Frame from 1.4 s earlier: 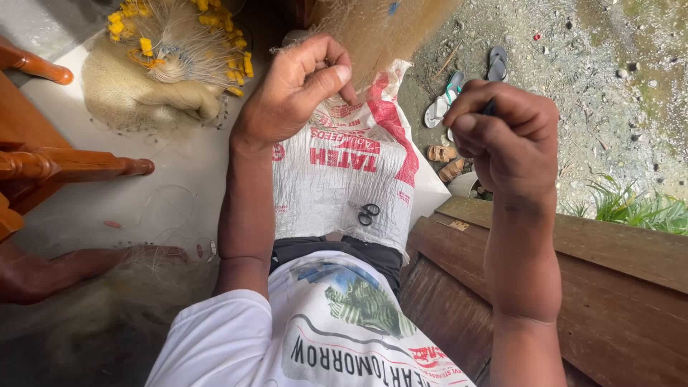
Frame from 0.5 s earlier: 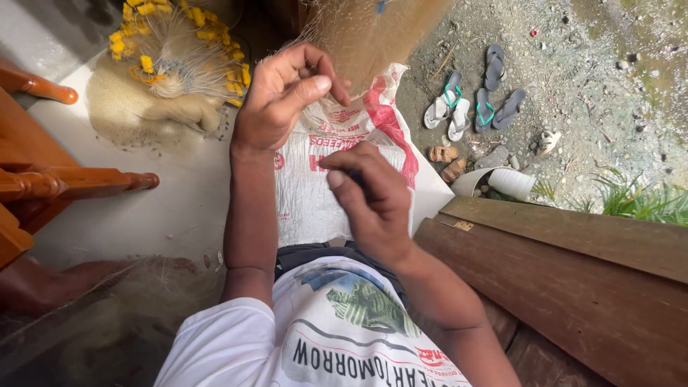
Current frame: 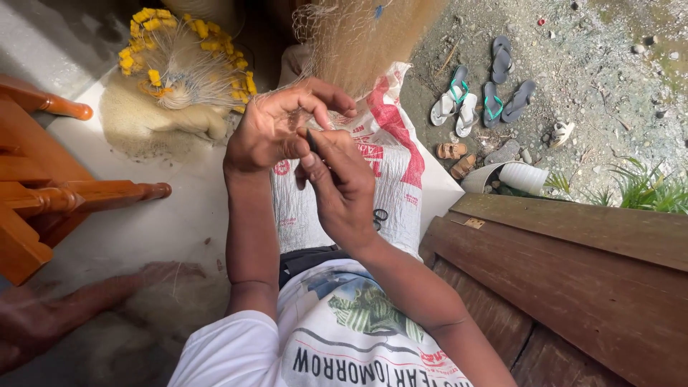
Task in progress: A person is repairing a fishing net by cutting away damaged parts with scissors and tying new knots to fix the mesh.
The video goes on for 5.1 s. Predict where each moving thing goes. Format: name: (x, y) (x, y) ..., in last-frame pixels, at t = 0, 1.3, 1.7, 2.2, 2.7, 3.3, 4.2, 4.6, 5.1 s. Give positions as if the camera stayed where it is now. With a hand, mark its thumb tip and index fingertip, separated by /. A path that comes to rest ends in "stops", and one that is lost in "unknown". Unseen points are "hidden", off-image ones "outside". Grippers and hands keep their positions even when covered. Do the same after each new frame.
small black-handled scissors: (378, 217) (370, 217) (378, 224) (391, 223) (396, 228) (396, 216) (384, 58) (382, 59) (372, 69)
black netting needle: (312, 140) (271, 89) (271, 90) (268, 81) (273, 86) (264, 89) stops
tan fine-mesh fishing net: (360, 39) (369, 34) (368, 36) (363, 36) (368, 37) (363, 37) (350, 23) (352, 26) (345, 26)
left hand: (307, 153)/(328, 128) (305, 100)/(276, 88) (319, 105)/(320, 85) (312, 82)/(311, 78) (314, 94)/(322, 71) (306, 97)/(312, 80) (306, 92)/(311, 84) (308, 91)/(312, 80) (300, 87)/(308, 78)
right hand: (309, 152)/(300, 124) (381, 228)/(379, 217) (391, 230)/(390, 225) (401, 238)/(399, 219) (400, 239)/(395, 218) (402, 233)/(389, 206) (379, 53)/(372, 48) (380, 53)/(371, 48) (368, 66)/(361, 59)

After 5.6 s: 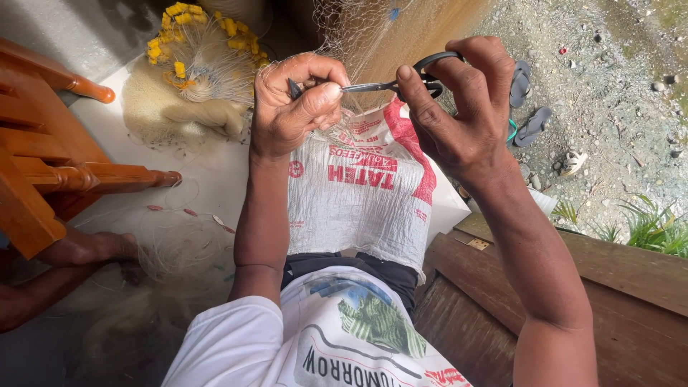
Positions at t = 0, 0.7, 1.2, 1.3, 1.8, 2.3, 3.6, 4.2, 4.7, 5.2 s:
small black-handled scissors: (402, 84) (399, 88) (398, 90) (401, 91) (381, 227) hidden (373, 205) (366, 224) stops
black netting needle: (295, 89) (296, 92) (299, 94) (302, 93) (300, 97) (317, 121) (331, 133) (348, 153) (352, 163) (353, 177)
tan fine-mesh fishing net: (385, 38) (384, 39) (385, 40) (388, 40) (389, 29) outside (443, 20) (450, 25) (434, 57) (396, 59)
left hand: (333, 92)/(341, 83) (334, 97)/(343, 90) (338, 99)/(347, 94) (340, 100)/(348, 92) (317, 72)/(338, 71) (302, 82)/(331, 83) (299, 85)/(333, 78) (306, 122)/(339, 114) (310, 136)/(341, 131) (312, 146)/(351, 104)
right hand: (395, 78)/(392, 74) (397, 81)/(390, 77) (400, 83)/(392, 78) (405, 81)/(397, 80) (382, 234)/(382, 221) (378, 236)/(379, 233) (372, 213)/(376, 206) (416, 282)/(394, 277) unknown

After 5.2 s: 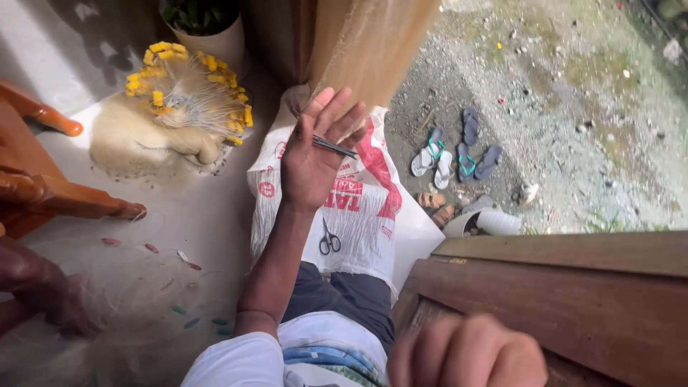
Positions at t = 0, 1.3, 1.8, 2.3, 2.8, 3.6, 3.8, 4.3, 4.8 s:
black netting needle: (333, 147) (318, 137) (336, 134) hidden hidden (372, 82) (371, 90) (375, 105) (380, 108)
tan fine-mesh fishing net: (365, 52) (373, 59) (363, 51) (367, 56) (355, 43) (357, 30) (358, 34) (361, 37) (353, 43)
left hand: (301, 116)/(332, 90) (304, 124)/(324, 95) (308, 128)/(326, 98) (322, 112)/(355, 109) (305, 100)/(314, 95) (287, 79)/(288, 92) (307, 85)/(285, 93) (311, 94)/(299, 91) (313, 98)/(311, 93)

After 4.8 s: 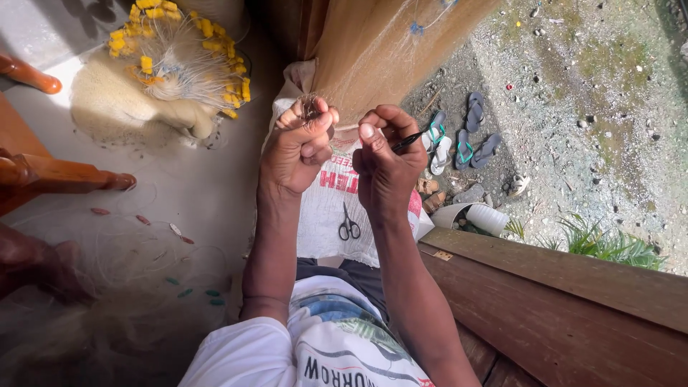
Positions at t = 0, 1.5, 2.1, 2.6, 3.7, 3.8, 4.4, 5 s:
black netting needle: (405, 141) (408, 139) (401, 133) (389, 125) (385, 149) (384, 147) (396, 144) (403, 142)
tan fine-mesh fishing net: (382, 54) (372, 69) (368, 71) (364, 73) (370, 80) (371, 80) (394, 72) (390, 75)
left hand: (326, 115)/(323, 108) (331, 120)/(309, 125) (326, 129)/(311, 124) (322, 129)/(308, 123) (307, 125)/(302, 119) (310, 120)/(310, 110) (337, 109)/(335, 98) (348, 111)/(349, 106)
right hand: (366, 123)/(383, 108) (368, 120)/(384, 107) (372, 120)/(376, 95) (363, 119)/(361, 117) (354, 140)/(355, 137) (354, 138)/(355, 135) (366, 131)/(368, 126) (375, 133)/(375, 132)

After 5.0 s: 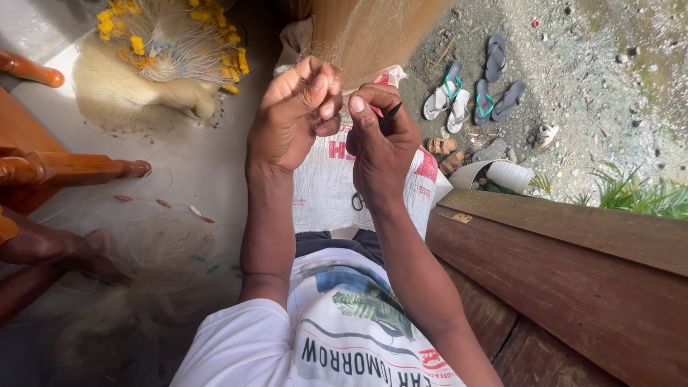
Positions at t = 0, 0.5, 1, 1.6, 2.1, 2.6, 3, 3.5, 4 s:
black netting needle: (389, 114) (383, 123) (386, 124) (383, 125) (396, 133) (375, 112) (375, 117) (372, 121) (369, 119)
tan fine-mesh fishing net: (368, 39) (346, 40) (349, 39) (350, 40) (350, 36) (343, 38) (337, 42) (331, 45) (328, 45)
left hand: (326, 85)/(327, 79) (325, 111)/(314, 99) (321, 109)/(320, 98) (323, 106)/(315, 84) (324, 105)/(330, 69) (329, 102)/(331, 86) (313, 95)/(319, 85) (326, 98)/(345, 91) (320, 99)/(324, 91)
right hand: (358, 107)/(358, 106) (350, 115)/(348, 111) (353, 119)/(351, 118) (351, 120)/(347, 116) (369, 128)/(368, 116) (346, 112)/(344, 107) (347, 112)/(346, 111) (343, 116)/(342, 116) (337, 113)/(336, 112)

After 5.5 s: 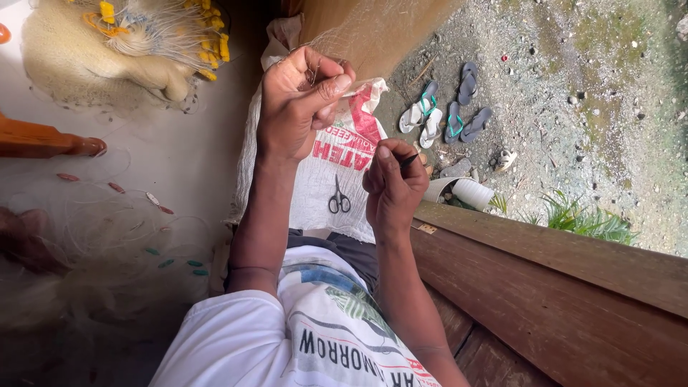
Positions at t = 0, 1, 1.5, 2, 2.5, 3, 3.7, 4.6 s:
black netting needle: (407, 161) (417, 163) (424, 77) (434, 93) (441, 98) (433, 99) hidden (411, 49)
tan fine-mesh fishing net: (365, 32) (367, 35) (369, 35) (377, 32) (387, 37) (374, 43) (392, 29) (365, 31)
left hand: (342, 87)/(332, 75) (356, 87)/(358, 75) (366, 98)/(368, 85) (371, 85)/(376, 77) (380, 84)/(367, 75) (365, 93)/(343, 73) (357, 81)/(339, 56) (368, 80)/(327, 76)
right hand: (385, 150)/(385, 146) (400, 159)/(399, 150) (406, 76)/(394, 70) (411, 83)/(402, 85) (421, 86)/(410, 88) (412, 89)/(404, 88) (342, 39)/(350, 1) (445, 13)/(430, 9)

